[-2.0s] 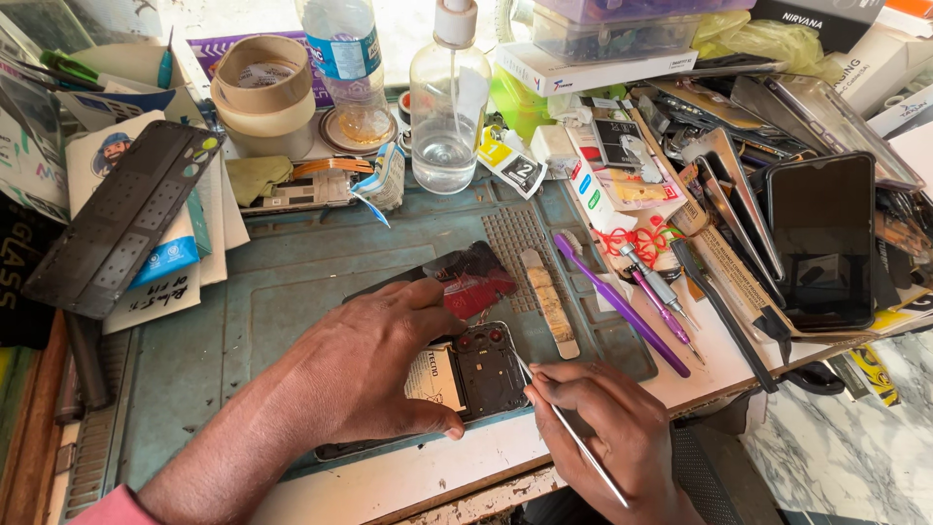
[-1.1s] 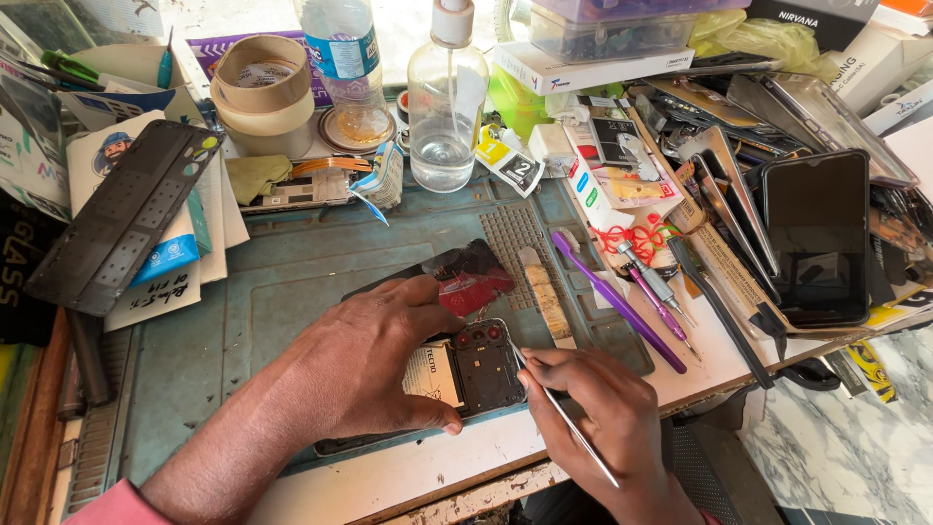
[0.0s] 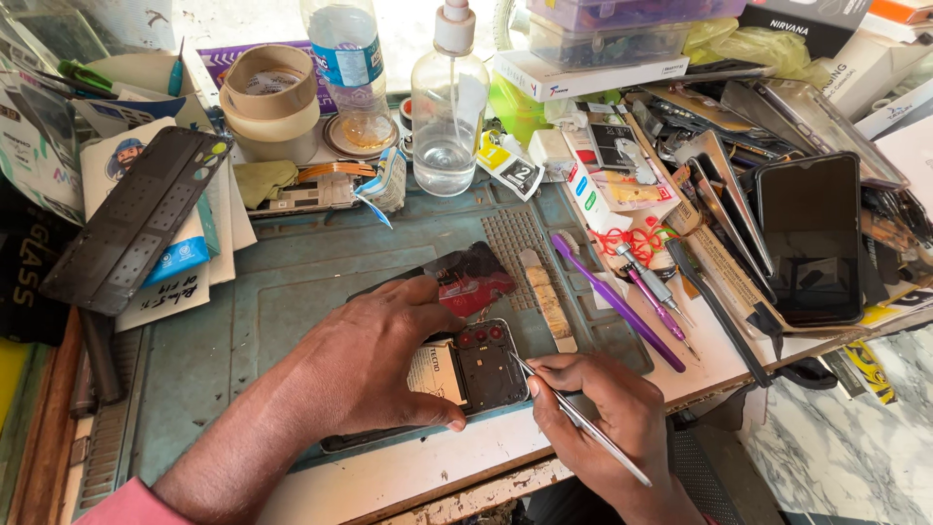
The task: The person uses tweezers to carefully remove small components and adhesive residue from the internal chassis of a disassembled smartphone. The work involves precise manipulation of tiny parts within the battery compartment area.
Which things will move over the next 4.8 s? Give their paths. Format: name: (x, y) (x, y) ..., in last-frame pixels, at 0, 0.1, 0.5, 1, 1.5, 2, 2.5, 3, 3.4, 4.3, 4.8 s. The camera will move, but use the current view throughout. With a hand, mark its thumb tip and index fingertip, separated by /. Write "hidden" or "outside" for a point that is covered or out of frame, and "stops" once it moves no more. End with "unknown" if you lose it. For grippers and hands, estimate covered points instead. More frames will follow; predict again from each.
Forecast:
metal tweezers: (582, 420) (577, 421) (560, 414) (567, 415) (566, 413) (568, 412) (566, 411) (599, 407) (588, 411) (588, 394) (575, 403)
left hand: (453, 436)/(462, 325) (453, 435)/(463, 327) (450, 438)/(463, 328) (449, 439)/(462, 326) (453, 438)/(463, 326) (455, 437)/(470, 323) (455, 436)/(467, 323) (507, 375)/(510, 339) (486, 397)/(470, 390) (427, 442)/(439, 331) (423, 448)/(437, 335)
right hand: (536, 385)/(549, 376) (533, 383)/(549, 378) (526, 378)/(539, 369) (528, 378)/(540, 370) (522, 375)/(535, 369) (524, 374)/(538, 363) (522, 372)/(536, 363) (542, 387)/(546, 359) (574, 417)/(568, 402) (542, 375)/(543, 356) (533, 377)/(541, 358)

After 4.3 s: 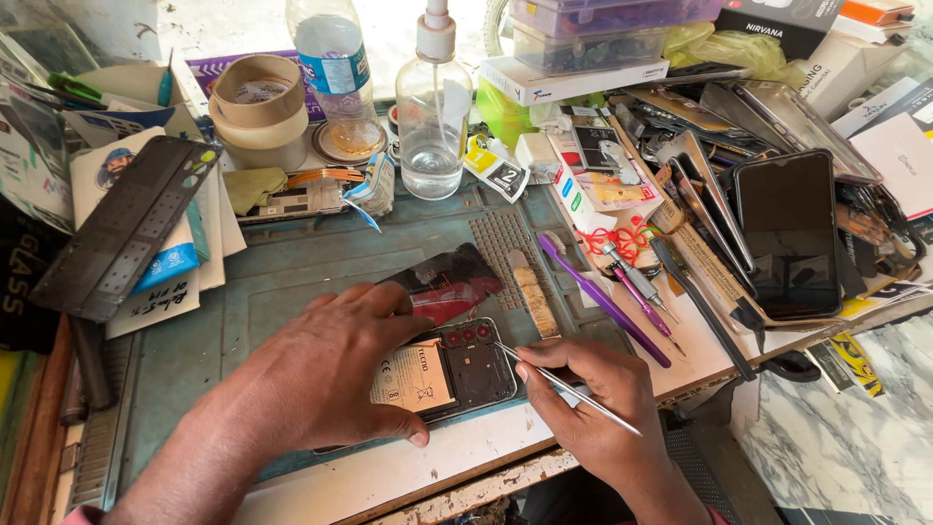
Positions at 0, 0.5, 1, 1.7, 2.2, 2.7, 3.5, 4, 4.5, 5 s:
metal tweezers: (570, 389) (557, 399) (551, 405) (562, 391) (556, 403) (541, 401) (562, 394) (565, 397) (559, 396) (550, 393)
right hand: (525, 373)/(526, 354) (517, 375)/(524, 356) (513, 372)/(520, 359) (516, 372)/(521, 350) (516, 373)/(523, 360) (511, 368)/(511, 355) (514, 366)/(524, 356) (515, 362)/(524, 353) (512, 362)/(518, 354) (505, 363)/(515, 350)

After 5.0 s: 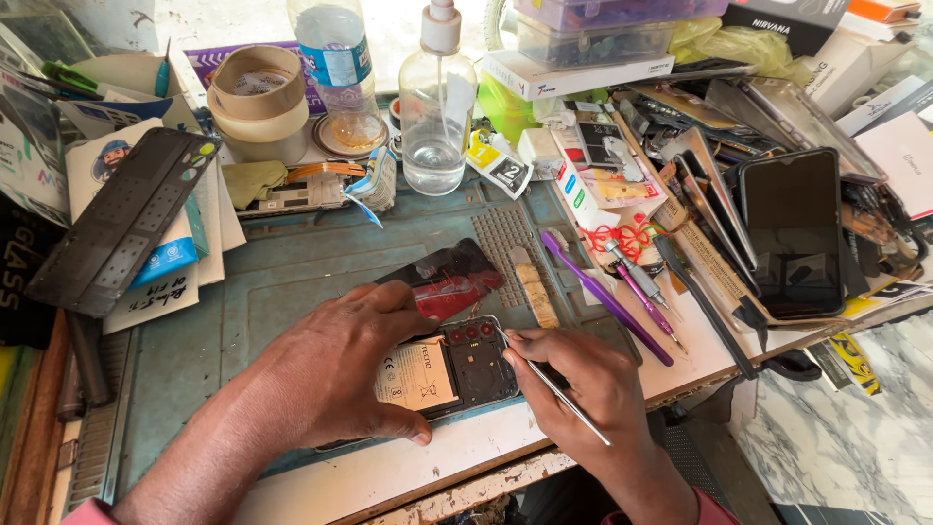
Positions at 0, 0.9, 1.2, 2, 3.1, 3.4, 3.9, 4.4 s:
metal tweezers: (555, 389) (600, 393) (632, 367) (629, 371) (623, 381) (586, 387) (568, 396) (577, 395)
opened smartphone with exposed battery: (414, 379) (414, 379) (414, 379) (414, 379) (384, 350) (387, 351) (381, 355) (402, 383)
glossy black phone back film: (423, 286) (423, 286) (423, 286) (435, 275) (419, 254) stops
left hand: (418, 448)/(433, 331) (470, 366)/(479, 361) (316, 341)/(297, 344) (426, 389)/(398, 280) (306, 362)/(403, 306) (299, 355)/(411, 304) (322, 393)/(403, 297) (336, 416)/(425, 328)
right hand: (511, 358)/(520, 346) (566, 390)/(566, 378) (598, 365)/(588, 348) (590, 364)/(584, 344) (578, 373)/(577, 353) (534, 381)/(534, 354) (521, 390)/(521, 365) (531, 389)/(527, 364)

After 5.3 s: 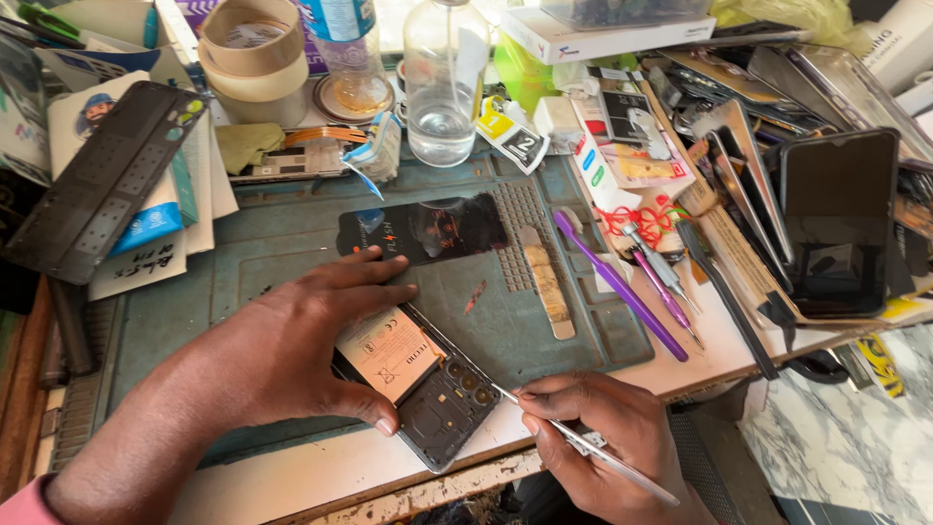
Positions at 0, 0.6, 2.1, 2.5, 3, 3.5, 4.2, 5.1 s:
metal tweezers: (586, 445) (577, 440) (585, 427) (579, 426) (545, 422) (525, 405) (552, 395) (572, 396)
left hand: (383, 432)/(402, 289) (382, 434)/(401, 290) (300, 256)/(268, 270) (335, 327)/(330, 281) (332, 336)/(333, 280) (333, 337)/(329, 280) (352, 329)/(373, 265) (438, 312)/(423, 309)
right hand: (532, 418)/(534, 403) (519, 414)/(525, 394) (528, 411)/(531, 390) (520, 407)/(527, 393) (491, 402)/(489, 383) (484, 390)/(474, 369) (496, 380)/(496, 363) (506, 377)/(510, 355)

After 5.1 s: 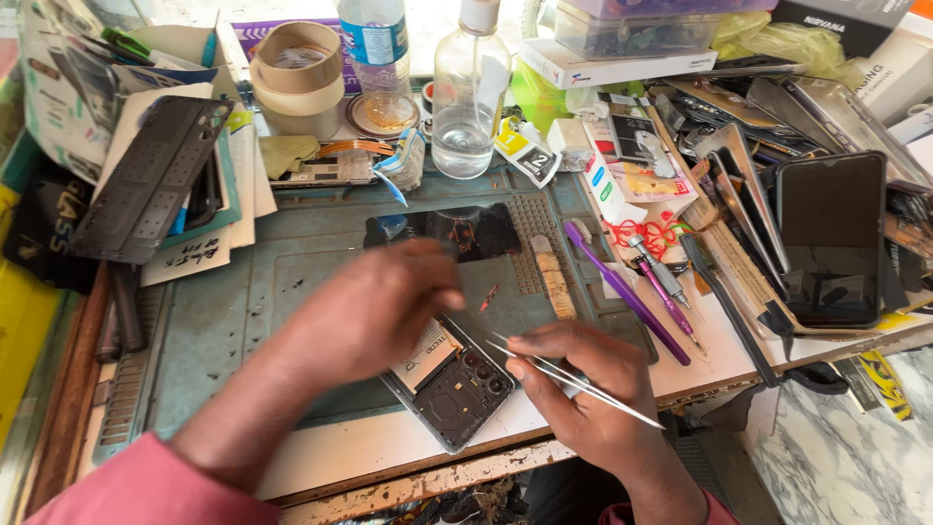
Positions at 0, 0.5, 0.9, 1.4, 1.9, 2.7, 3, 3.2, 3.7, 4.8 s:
metal tweezers: (577, 382) (573, 369) (574, 385) (586, 345) (556, 305) (515, 370) (511, 369) (503, 372) (511, 373) (497, 364)
opened smartphone with exposed battery: (423, 356) (423, 356) (423, 356) (423, 356) (406, 355) stops
left hand: (453, 303)/(439, 300) (350, 303)/(341, 277) (453, 372)/(448, 357) (320, 305)/(311, 284) (355, 378)/(351, 271) (360, 386)/(363, 261) (361, 386)/(363, 264) stops
right hand: (516, 365)/(520, 344) (521, 370)/(514, 339) (522, 393)/(519, 366) (537, 344)/(530, 322) (566, 313)/(558, 271) (504, 372)/(490, 352) (499, 373)/(487, 350) (499, 375)/(491, 355) (500, 369)/(485, 350) (484, 355)/(475, 341)

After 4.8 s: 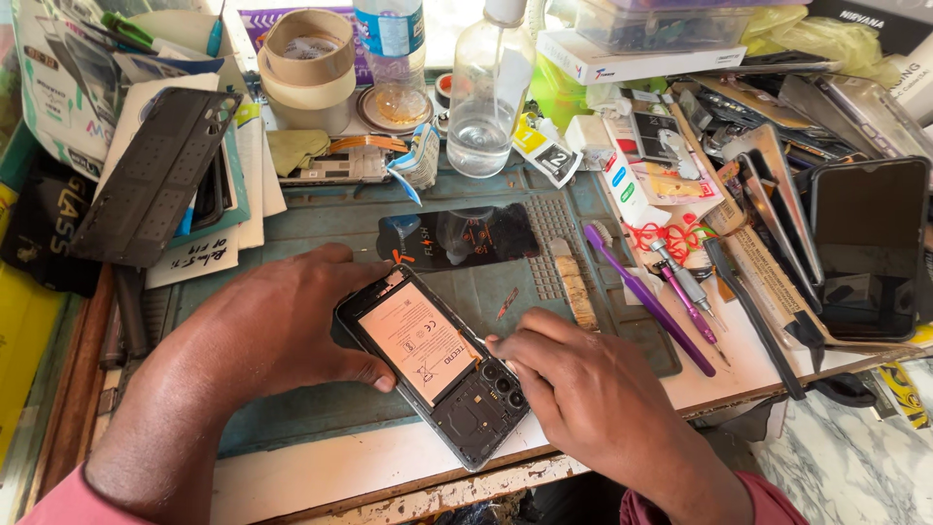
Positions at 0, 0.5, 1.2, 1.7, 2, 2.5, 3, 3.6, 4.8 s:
metal tweezers: (528, 373) (539, 373) (551, 375) (555, 375) (554, 377) (546, 376) (550, 371) (622, 361) (552, 331)
right hand: (515, 364)/(505, 348) (525, 370)/(510, 355) (524, 370)/(514, 354) (525, 371)/(512, 347) (532, 373)/(516, 353) (533, 377)/(513, 354) (524, 363)/(506, 337) (632, 310)/(603, 284) (506, 329)/(510, 310)

